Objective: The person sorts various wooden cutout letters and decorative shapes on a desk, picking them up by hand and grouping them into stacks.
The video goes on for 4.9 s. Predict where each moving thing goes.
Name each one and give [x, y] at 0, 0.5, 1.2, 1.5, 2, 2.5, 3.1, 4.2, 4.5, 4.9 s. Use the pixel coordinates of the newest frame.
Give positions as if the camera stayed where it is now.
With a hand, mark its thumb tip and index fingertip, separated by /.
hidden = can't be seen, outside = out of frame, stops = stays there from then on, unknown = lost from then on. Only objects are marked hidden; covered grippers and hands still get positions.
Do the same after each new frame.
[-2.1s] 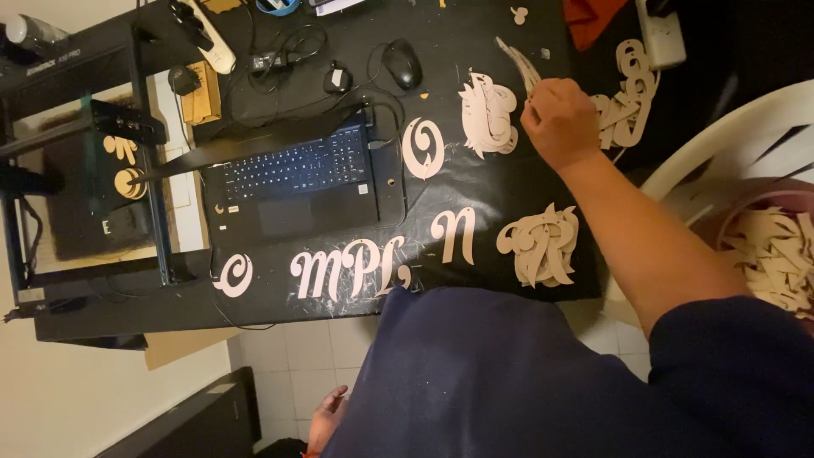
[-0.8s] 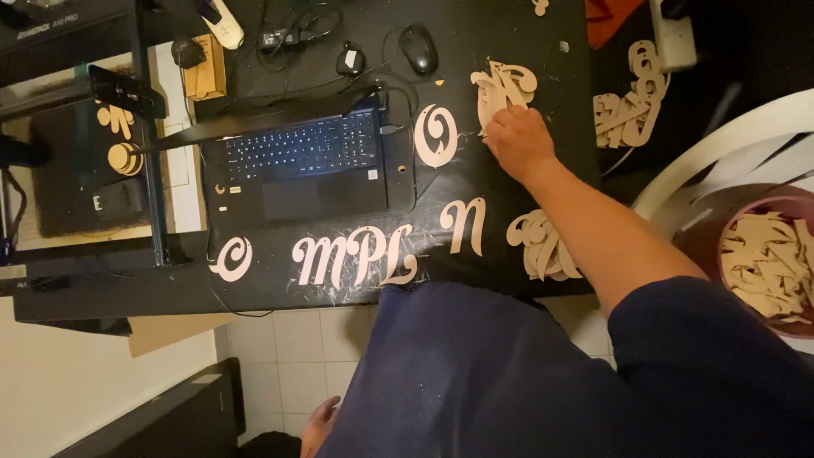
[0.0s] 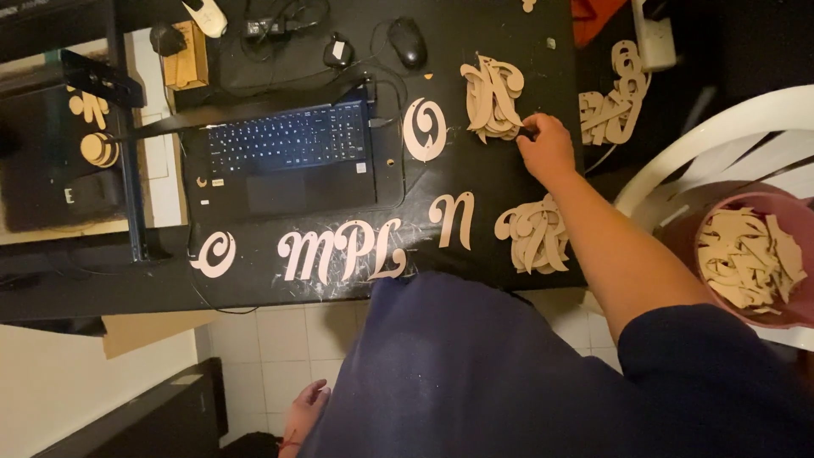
wooden script letter L: [387, 249] [387, 249] [387, 249] [387, 249] [395, 245] [463, 212] [497, 89] stops
wooden script letter M: [307, 256] [307, 256] [307, 256] [307, 256] [307, 256] [307, 256] [307, 256] [307, 257] [296, 257] [389, 227]
left hand: [327, 390]/[327, 383] [323, 391]/[326, 387] [306, 309]/[305, 329] [376, 285]/[366, 267] [406, 265]/[390, 230] [426, 241]/[434, 211] [338, 331]/[341, 320] [324, 278]/[284, 255] [318, 279]/[284, 255] [363, 261]/[387, 208]
right hand: [519, 137]/[524, 126] [604, 157]/[605, 149] [640, 292]/[644, 282] [614, 331]/[618, 324] [555, 315]/[557, 300] [475, 234]/[477, 229] [510, 113]/[504, 105] [563, 253]/[561, 245] [530, 258]/[531, 249] [444, 263]/[432, 249]

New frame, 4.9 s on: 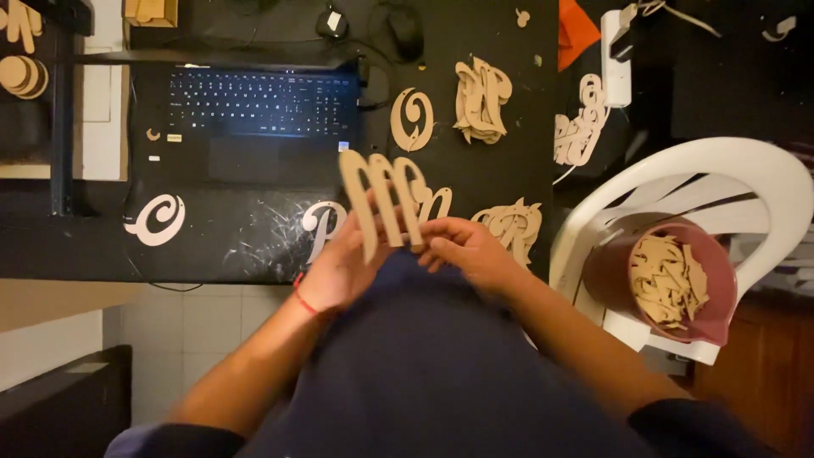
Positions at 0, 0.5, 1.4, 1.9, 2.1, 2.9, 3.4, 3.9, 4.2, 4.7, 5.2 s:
wooden script letter M: [384, 201] [479, 128] [482, 96] stops
wooden script letter N: [436, 206] [436, 206] [436, 206] [436, 206] [436, 206] [426, 213] [460, 193] [561, 141] [559, 118] [548, 114] [550, 107]
left hand: [363, 228]/[386, 181] [375, 216]/[380, 194] [293, 353]/[285, 349] [310, 294]/[314, 290] [310, 277]/[314, 275] [223, 332]/[224, 326] [221, 343]/[223, 340] [261, 340]/[260, 338] [269, 357]/[269, 352] [274, 383]/[274, 374] [269, 381]/[270, 373]
right hand: [431, 245]/[419, 231] [500, 171]/[497, 166] [507, 122]/[503, 119] [544, 137]/[541, 140] [532, 175]/[528, 175] [423, 239]/[440, 241] [460, 221]/[460, 232] [545, 161]/[537, 170] [540, 144]/[541, 144] [533, 137]/[535, 136] [539, 136]/[540, 131]

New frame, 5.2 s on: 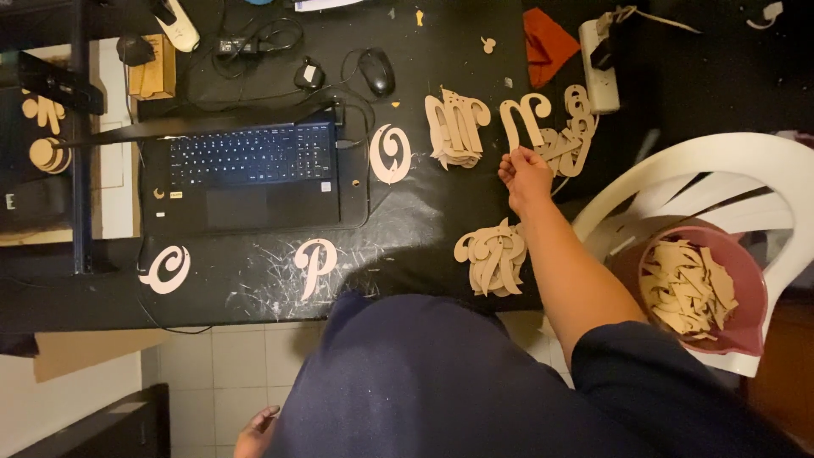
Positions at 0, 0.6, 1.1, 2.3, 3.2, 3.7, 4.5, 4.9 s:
wooden script letter N: [523, 122] [512, 125] [520, 128] [450, 112] [454, 121] [446, 120] [454, 119] [454, 119]
left hand: [280, 414]/[282, 405] [278, 404]/[282, 397] [280, 408]/[285, 400] [284, 434]/[285, 426] [278, 425]/[279, 420] [281, 426]/[282, 418] [266, 410]/[270, 403] [230, 364]/[232, 357]
right hand: [513, 152]/[514, 147] [531, 152]/[528, 152] [536, 149]/[543, 148] [441, 150]/[432, 127] [403, 173]/[397, 176] [446, 114]/[456, 118] [416, 185]/[423, 192] [386, 192]/[386, 162]

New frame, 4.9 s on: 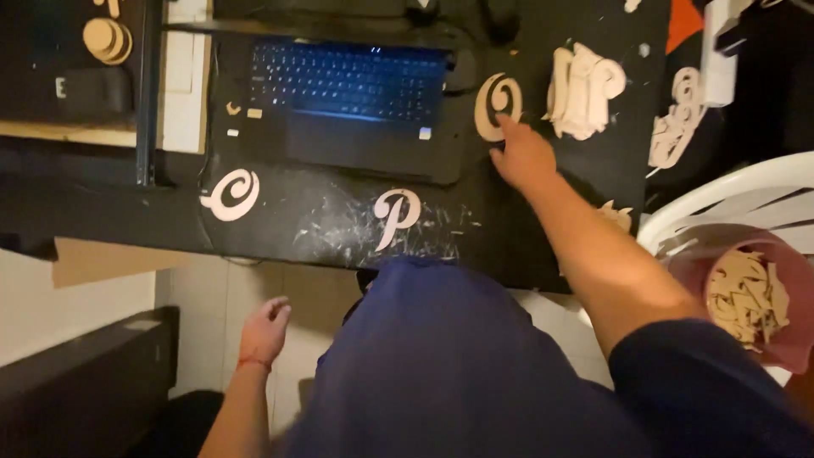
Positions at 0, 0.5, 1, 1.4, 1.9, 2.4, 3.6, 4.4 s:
wooden script letter O: [497, 107] [514, 141] [608, 127] [607, 82] [611, 79] [611, 79] [635, 52] [595, 81]
wooden script letter Q: [233, 195] [243, 189] [247, 192] [281, 214] [403, 220] [511, 200] [376, 255] [367, 270]
left hand: [290, 307]/[289, 299] [225, 222]/[221, 214] [263, 209]/[237, 190] [303, 231]/[268, 211] [419, 231]/[388, 204] [495, 203]/[501, 193] [365, 263]/[368, 251] [355, 278]/[364, 274]
right hand: [497, 153]/[503, 120] [500, 183]/[508, 171] [590, 175]/[596, 158] [601, 119]/[603, 114] [565, 149]/[570, 127] [533, 225]/[523, 206] [615, 109]/[619, 98] [587, 113]/[584, 112]

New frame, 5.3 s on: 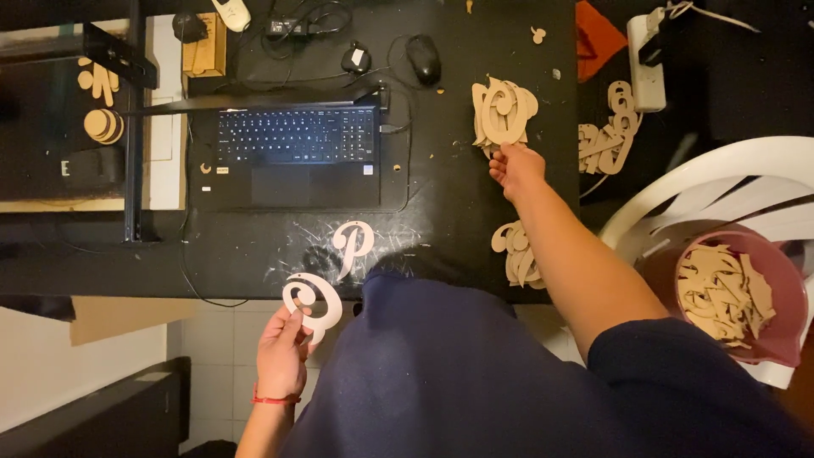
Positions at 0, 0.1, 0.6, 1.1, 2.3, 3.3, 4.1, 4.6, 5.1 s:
wooden script letter O: [504, 113] [503, 113] [542, 66] [667, 21] [526, 229] [475, 236] [456, 290] [416, 300] [479, 237]
wooden script letter Q: [312, 304] [312, 305] [314, 301] [339, 248] [375, 290] [392, 195] [409, 220] [405, 229] [438, 190]
left hand: [297, 313]/[307, 311] [297, 314]/[306, 312] [301, 310]/[309, 305] [319, 264]/[328, 259] [353, 268]/[366, 262] [367, 221]/[384, 192] [383, 239]/[408, 224] [399, 263]/[404, 231] [428, 234]/[434, 203]
right hand: [503, 144]/[501, 146] [504, 144]/[501, 147] [538, 113]/[534, 122] [581, 120]/[581, 134] [488, 276]/[479, 273] [468, 278]/[467, 286] [519, 341]/[508, 349] [426, 325]/[412, 328] [508, 253]/[526, 261]

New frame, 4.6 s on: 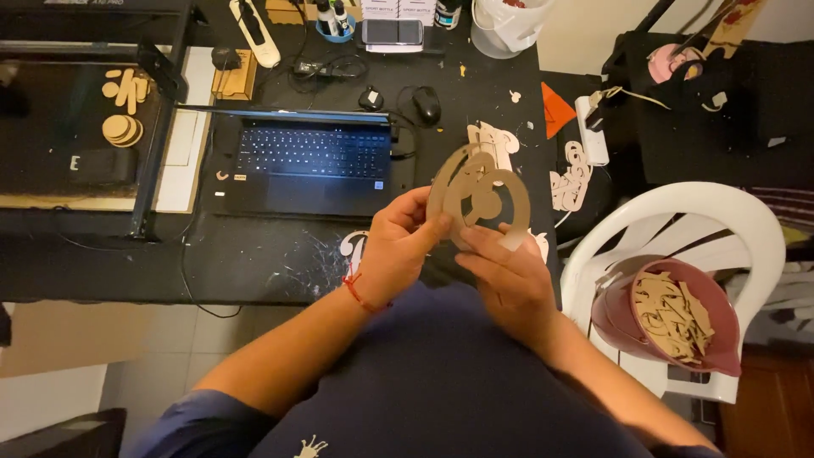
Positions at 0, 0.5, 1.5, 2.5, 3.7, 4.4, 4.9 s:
wooden script letter O: [488, 206] [521, 177] [529, 154] [546, 158] [491, 127] [497, 136] [497, 136]
wooden script letter Q: [455, 186] [487, 150] [516, 135] [352, 243] [335, 252] [450, 164] [558, 165]
left hand: [450, 212]/[452, 190] [478, 183]/[480, 164] [499, 160]/[508, 149] [349, 256]/[347, 250] [331, 267]/[331, 263] [443, 174]/[441, 171] [418, 229]/[416, 222]
right hand: [474, 257]/[462, 261] [532, 208]/[546, 213] [534, 182]/[536, 190] [554, 167]/[556, 164] [489, 136]/[484, 129] [472, 194]/[461, 186] [555, 177]/[558, 179]

